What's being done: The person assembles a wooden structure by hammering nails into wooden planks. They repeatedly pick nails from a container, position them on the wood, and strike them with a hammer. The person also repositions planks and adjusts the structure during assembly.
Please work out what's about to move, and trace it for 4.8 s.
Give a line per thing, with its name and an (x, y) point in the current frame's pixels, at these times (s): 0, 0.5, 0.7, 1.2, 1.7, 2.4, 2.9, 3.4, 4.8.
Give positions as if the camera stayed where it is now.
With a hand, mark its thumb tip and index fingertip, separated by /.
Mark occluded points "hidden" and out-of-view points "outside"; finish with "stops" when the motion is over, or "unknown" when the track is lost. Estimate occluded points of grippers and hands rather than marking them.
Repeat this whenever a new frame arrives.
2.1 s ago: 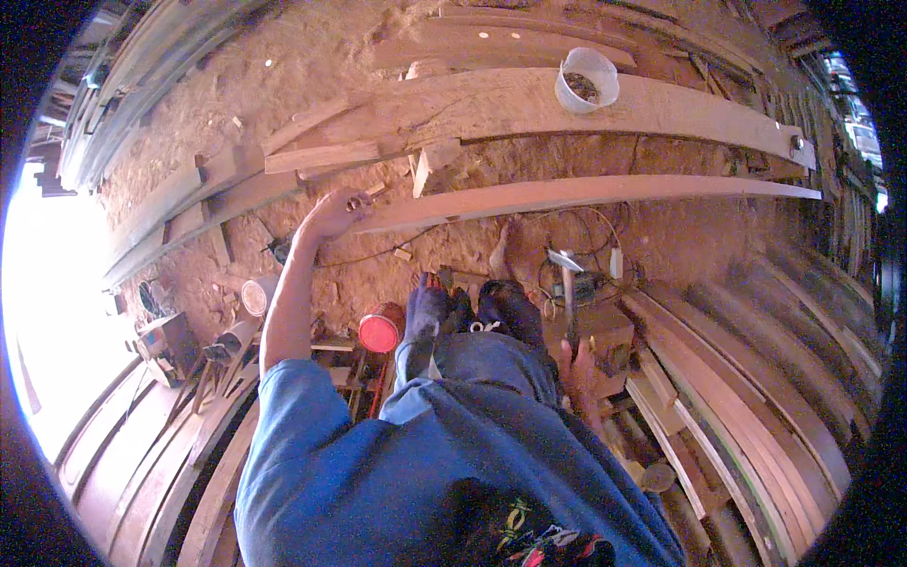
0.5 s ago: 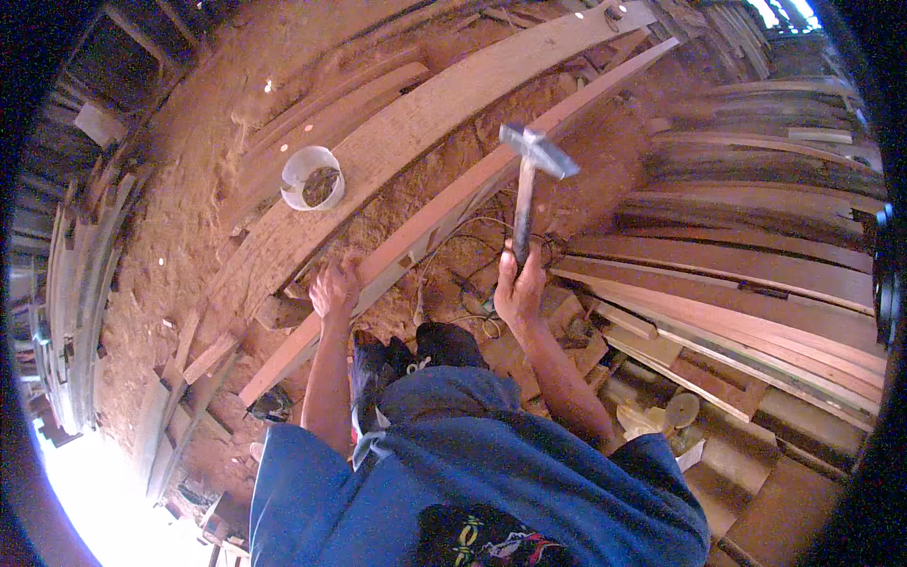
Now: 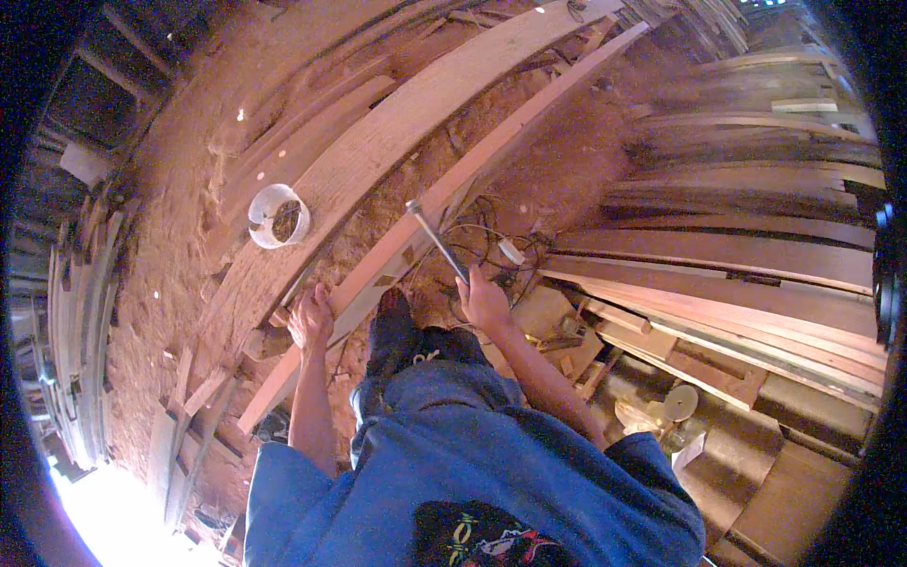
hammer with dark-gripped handle: (438, 241) (497, 185) (516, 176) (525, 162) (511, 165) (574, 116) (599, 81) (602, 81) (626, 96)
left hand: (321, 287)/(312, 291) (358, 265)/(342, 251) (429, 214)/(404, 189) (457, 197)/(434, 186) (454, 204)/(429, 186) (517, 147)/(496, 132) (530, 137)/(501, 116) (535, 125)/(516, 108) (553, 107)/(532, 97)
right hand: (456, 278)/(473, 270) (501, 235)/(518, 227) (519, 213)/(534, 209) (540, 191)/(552, 184) (528, 203)/(541, 190) (583, 137)/(595, 135) (609, 104)/(614, 108) (612, 103)/(617, 106) (623, 109)/(623, 117)

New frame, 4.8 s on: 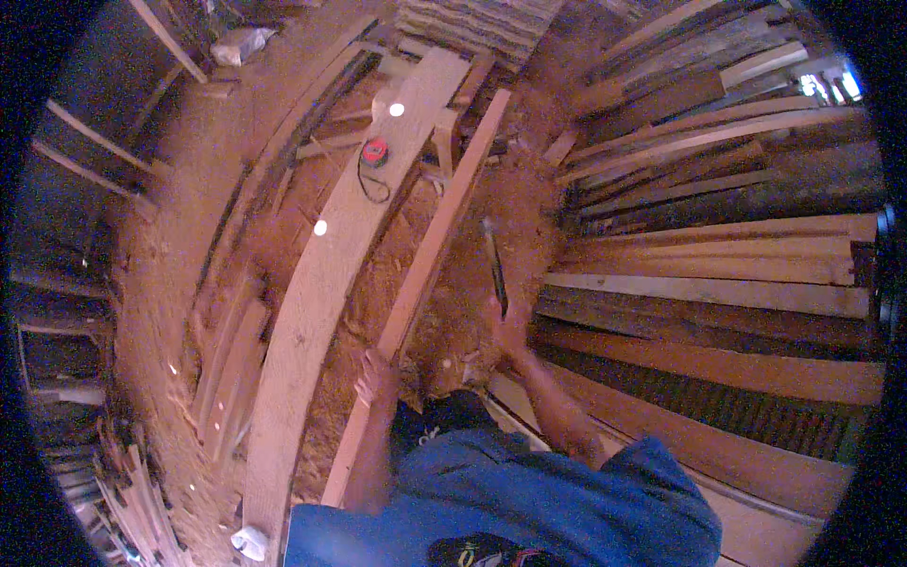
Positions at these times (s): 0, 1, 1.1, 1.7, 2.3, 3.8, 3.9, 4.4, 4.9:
hammer with dark-gripped handle: (496, 265) (556, 176) (550, 164) (532, 99) (564, 193) (507, 257) (490, 264) (431, 403) (305, 439)
left hand: (395, 359)/(368, 355) (393, 376)/(367, 372) (392, 378)/(366, 373) (391, 394)/(363, 384) (385, 378)/(361, 366) (505, 387)/(503, 387) (504, 395)/(500, 397) (496, 412)/(497, 413) (491, 460)/(493, 459)
right hand: (491, 301)/(498, 302) (561, 212)/(567, 213) (560, 197)/(567, 197) (539, 133)/(548, 129) (574, 207)/(577, 204) (533, 250)/(530, 247) (525, 254)/(519, 252) (460, 379)/(441, 366) (342, 441)/(335, 430)

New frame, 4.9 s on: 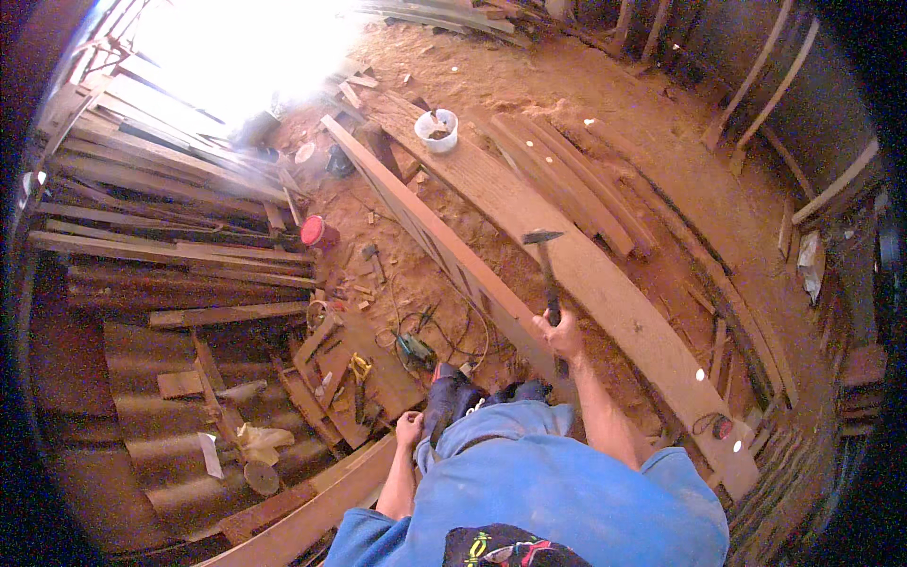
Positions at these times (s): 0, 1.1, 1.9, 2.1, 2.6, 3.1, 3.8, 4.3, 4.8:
hammer with dark-gripped handle: (548, 281) (601, 255) (601, 262) (602, 263) (601, 257) (604, 259) (604, 261) (603, 259) (599, 254)
left hand: (422, 414)/(419, 414) (436, 132)/(442, 129) (443, 149)/(444, 149) (441, 146)/(442, 147) (429, 135)/(429, 132) (437, 139)/(441, 136) (444, 151)/(453, 144) stops
right hand: (535, 318)/(545, 314) (566, 267)/(577, 285) (567, 272)/(578, 290) (568, 273)/(579, 291) (564, 269)/(577, 287) (567, 271)/(580, 288) (567, 270)/(579, 291) (566, 269)/(578, 289) (566, 264)/(574, 284)

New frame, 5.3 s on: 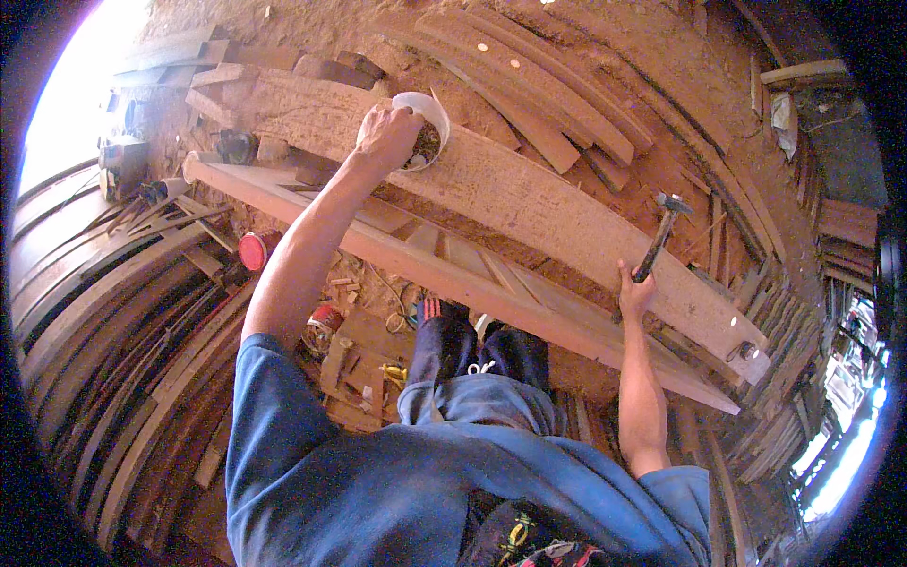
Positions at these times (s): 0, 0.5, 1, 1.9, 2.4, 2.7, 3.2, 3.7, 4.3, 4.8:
left hand: (411, 131)/(413, 126) (416, 134)/(421, 127) (427, 134)/(430, 129) (418, 147)/(419, 133) (387, 124)/(395, 127) (381, 128)/(391, 126) (386, 141)/(393, 140) (403, 118)/(394, 114) (400, 138)/(399, 137) (409, 144)/(405, 142)

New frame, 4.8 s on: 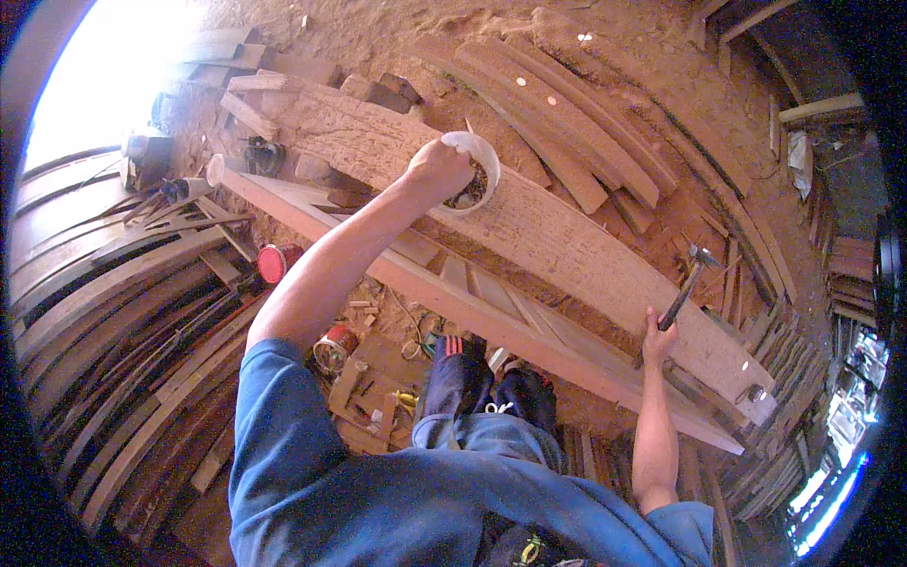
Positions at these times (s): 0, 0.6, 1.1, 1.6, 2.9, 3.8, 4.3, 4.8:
left hand: (453, 176)/(448, 173) (450, 173)/(452, 164) (452, 178)/(449, 176) (449, 183)/(447, 181) (436, 188)/(433, 180) (437, 173)/(436, 178) (452, 187)/(442, 181) (448, 183)/(445, 179)

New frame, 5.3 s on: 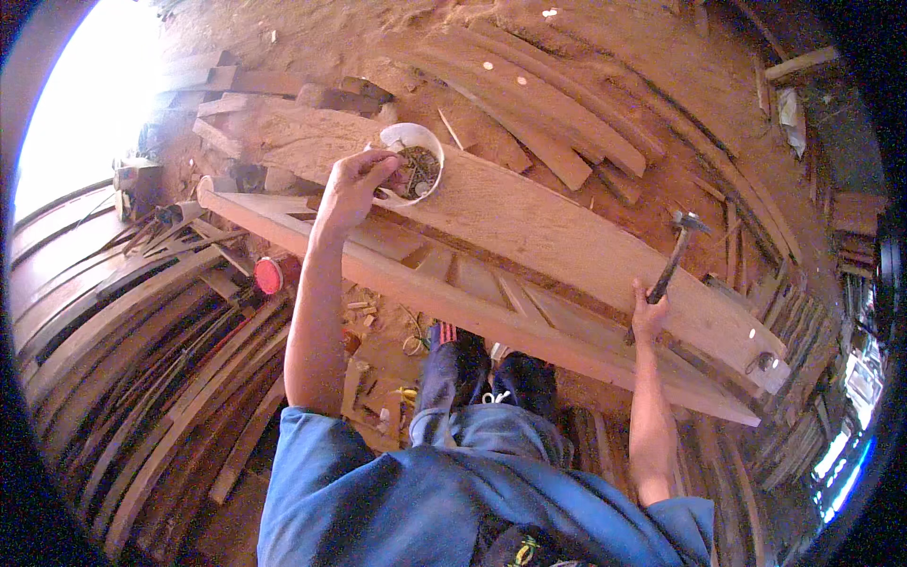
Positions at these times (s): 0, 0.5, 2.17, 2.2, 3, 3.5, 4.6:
hammer with dark-gripped handle: (673, 261) (674, 264) (620, 480) (620, 482) (715, 456) (729, 431) (728, 426)
small metal nails: (394, 164) (355, 173) hidden hidden (726, 395) (733, 396) (737, 398)
left hand: (392, 162)/(399, 164) (360, 166)/(361, 164) (712, 417)/(712, 411) (714, 419)/(714, 413) (726, 399)/(727, 393) (734, 396)/(737, 390) (734, 399)/(737, 394)
right hand: (635, 281)/(647, 297) (636, 280)/(647, 296) (615, 473)/(606, 476) (613, 476)/(604, 479) (701, 470)/(696, 465) (711, 457)/(713, 449) (714, 452)/(717, 444)

